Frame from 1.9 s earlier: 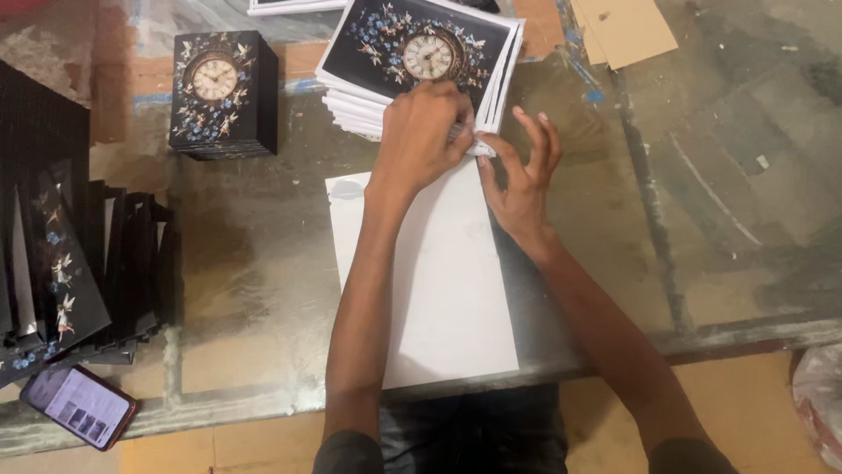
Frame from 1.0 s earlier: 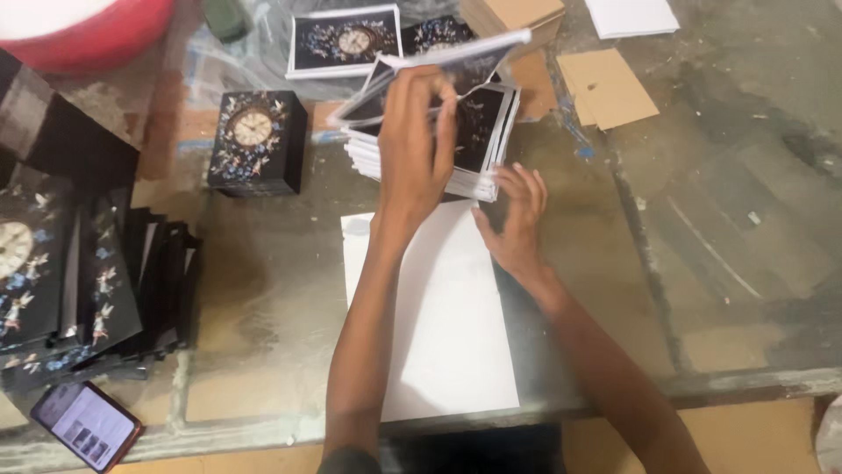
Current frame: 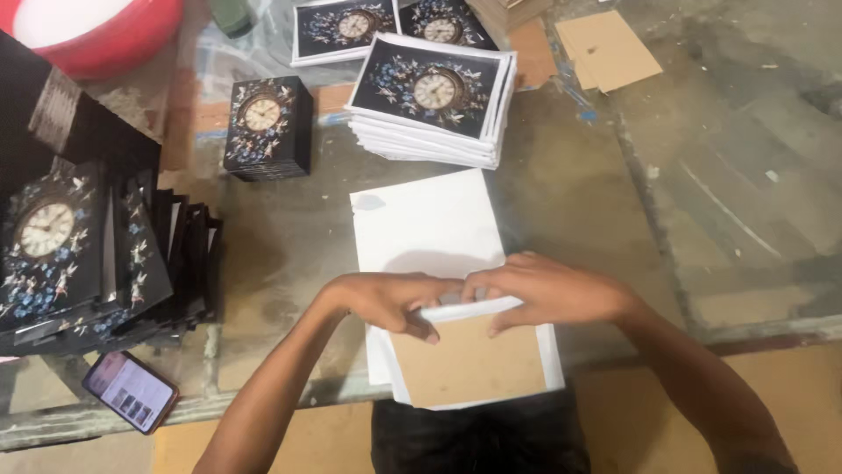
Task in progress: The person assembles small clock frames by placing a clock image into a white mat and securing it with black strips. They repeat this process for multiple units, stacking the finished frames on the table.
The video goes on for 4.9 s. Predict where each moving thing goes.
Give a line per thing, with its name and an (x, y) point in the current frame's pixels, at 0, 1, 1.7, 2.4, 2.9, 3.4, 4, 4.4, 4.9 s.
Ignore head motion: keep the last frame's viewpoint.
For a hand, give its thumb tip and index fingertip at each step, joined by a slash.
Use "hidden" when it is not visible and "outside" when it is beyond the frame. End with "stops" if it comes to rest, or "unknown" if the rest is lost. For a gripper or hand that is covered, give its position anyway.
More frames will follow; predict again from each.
clock-print panel with cardboard backing: (471, 355) (452, 295) (464, 281) (436, 277) (448, 337) (461, 273) (454, 277) (453, 274) (448, 292)
left hand: (440, 347)/(480, 309) (419, 303)/(430, 263) (471, 298)/(438, 245) (413, 262)/(397, 281) (405, 317)/(436, 277) (422, 274)/(434, 240) (380, 275)/(382, 271) (436, 254)/(417, 241) (432, 273)/(409, 284)
right hand: (498, 337)/(476, 304) (483, 274)/(468, 263) (483, 296)/(509, 225) (453, 298)/(538, 238) (481, 323)/(471, 305) (485, 253)/(468, 239) (476, 290)/(512, 227) (448, 318)/(480, 228) (475, 308)/(516, 216)

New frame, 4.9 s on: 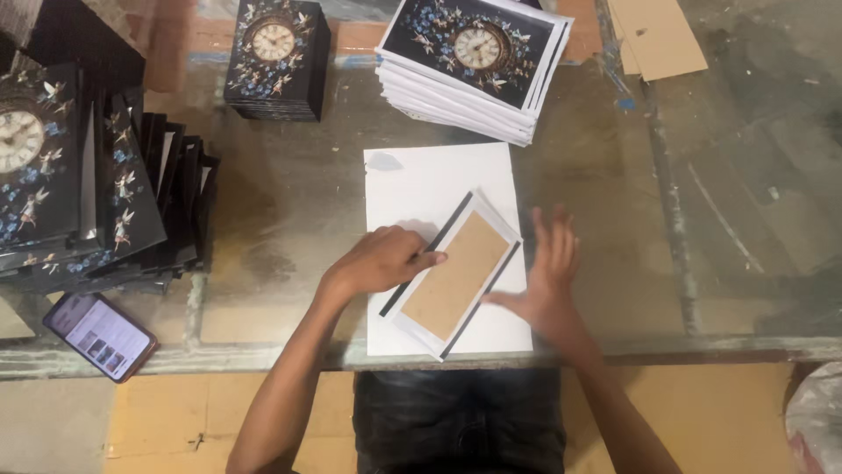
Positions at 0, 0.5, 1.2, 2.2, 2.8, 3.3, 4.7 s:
clock-print panel with cardboard backing: (454, 276) (460, 302) (454, 295) (462, 295) (451, 306) (448, 306) (458, 290)
left hand: (441, 255)/(412, 262) (442, 243)/(457, 252) (413, 224)/(436, 237) (425, 229)/(432, 239) (433, 275)/(435, 233) (430, 277)/(433, 260) (481, 227)/(453, 244)
right hand: (478, 295)/(539, 209) (518, 225)/(502, 206) (490, 230)/(483, 242) (488, 233)/(474, 226) (470, 251)/(469, 241) (449, 298)/(440, 248) (466, 325)/(531, 244)

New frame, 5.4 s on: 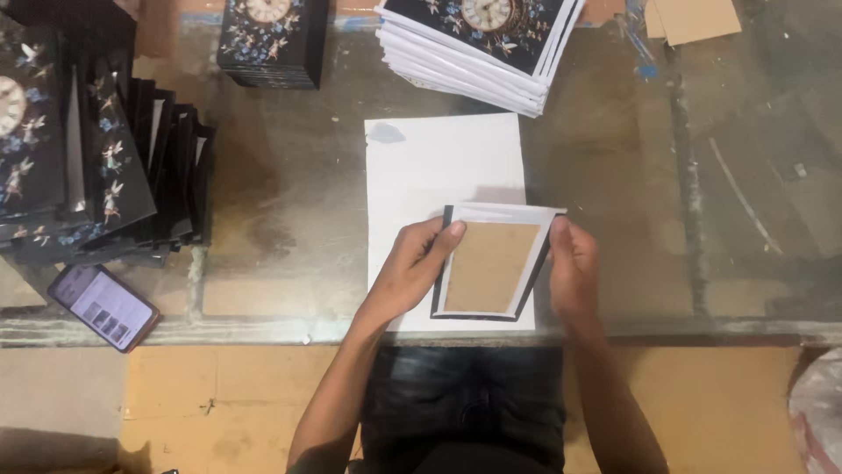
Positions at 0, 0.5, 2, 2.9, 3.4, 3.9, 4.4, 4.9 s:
clock-print panel with cardboard backing: (491, 265) (482, 272) (470, 281) (452, 277) (445, 273) (442, 270) (445, 265) (93, 129)
left hand: (457, 226)/(463, 250) (452, 217)/(456, 249) (425, 253)/(441, 232) (436, 262)/(439, 224) (417, 204)/(423, 191) (449, 164)/(470, 132) (463, 176)/(450, 165) (84, 200)/outside
right hand: (556, 228)/(526, 232) (524, 230)/(517, 232) (504, 232)/(496, 228) (465, 264)/(467, 212) (455, 271)/(445, 230) (455, 269)/(460, 222) (444, 312)/(494, 221) (521, 244)/(601, 195)

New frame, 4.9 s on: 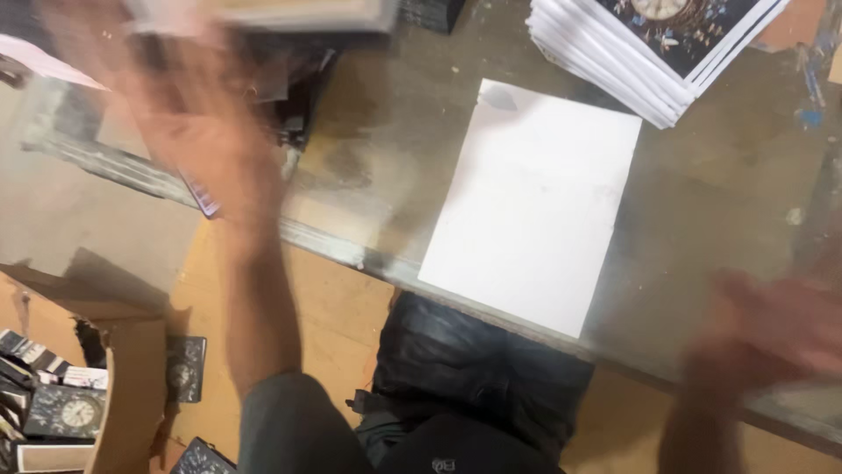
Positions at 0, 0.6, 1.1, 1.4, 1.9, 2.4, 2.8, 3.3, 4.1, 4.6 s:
clock-print panel with cardboard backing: (283, 11) outside stops
clock-print panel with cardboard backing: (662, 13) (662, 13) outside outside (759, 162) (634, 203) (631, 213) (526, 215) (512, 263) (547, 284)
clock-print panel with cardboard backing: hidden hidden hidden hidden hidden (744, 244) (727, 247) (694, 234) (775, 63) (775, 63)
left hand: (263, 70)/(206, 18) (319, 17)/(319, 13) (711, 81)/(748, 57) (754, 42)/(757, 36) (797, 214)/(816, 192) (694, 244)/(701, 224) (684, 250)/(691, 231) (500, 193)/(506, 180) (394, 171)/(433, 170) (519, 258)/(571, 245)
right hand: (622, 271)/(742, 252) (700, 268)/(814, 265) (816, 336)/outside (757, 349)/(836, 373) (731, 274)/(822, 212) (731, 253)/(711, 245) (695, 251)/(708, 253) (779, 272)/(778, 252) (604, 286)/(596, 264) (606, 280)/(599, 239)

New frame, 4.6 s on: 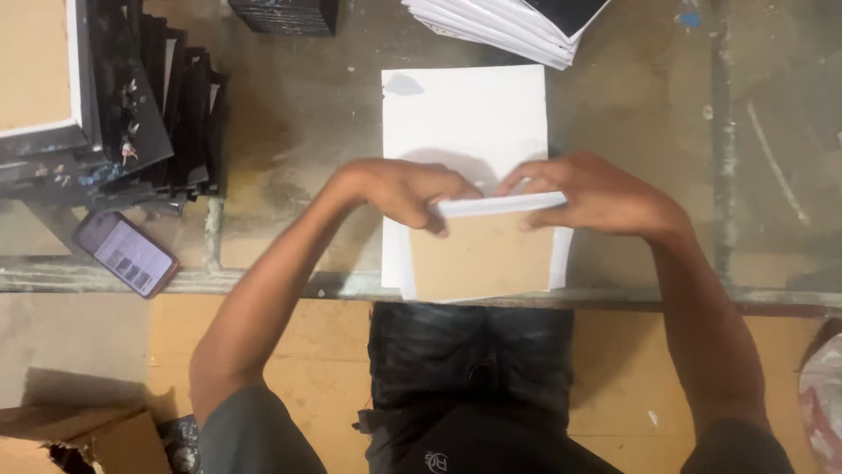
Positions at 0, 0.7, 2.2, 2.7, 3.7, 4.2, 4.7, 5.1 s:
clock-print panel with cardboard backing: (484, 250) (471, 207) (477, 211) (481, 223) (488, 207) (479, 210) (487, 204) (497, 212)
left hand: (442, 238)/(486, 208) (441, 189)/(457, 158) (440, 231)/(391, 170) (472, 177)/(447, 195) (448, 190)/(480, 156) (453, 201)/(468, 177) (432, 183)/(439, 155) (487, 188)/(445, 202)
right hand: (524, 230)/(508, 195) (517, 185)/(500, 163) (494, 236)/(554, 150) (489, 248)/(577, 153) (523, 185)/(511, 158) (493, 217)/(488, 176) (504, 225)/(556, 146) (531, 219)/(615, 146)

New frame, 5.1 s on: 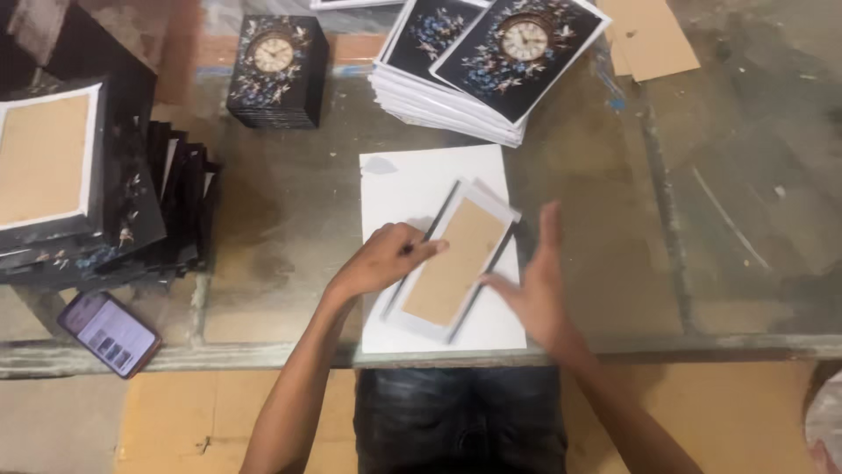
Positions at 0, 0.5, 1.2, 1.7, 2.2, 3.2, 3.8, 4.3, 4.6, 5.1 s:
clock-print panel with cardboard backing: (453, 263) (462, 273) (462, 284) (454, 283) (452, 284) (456, 291) (501, 178) (467, 274) (465, 272) (459, 282)
left hand: (441, 243)/(406, 256) (408, 208)/(427, 214) (433, 222)/(440, 221) (422, 236)/(424, 203) (442, 234)/(447, 215) (521, 199)/(526, 184) (449, 191)/(439, 200) (427, 231)/(448, 252) (419, 223)/(446, 238) (429, 241)/(444, 231)
right hand: (481, 269)/(545, 201) (499, 214)/(487, 216) (493, 221)/(489, 226) (479, 234)/(476, 226) (460, 275)/(452, 223) (461, 268)/(524, 206) (524, 258)/(597, 218) (512, 246)/(509, 256) (523, 229)/(508, 240) (502, 255)/(495, 230)

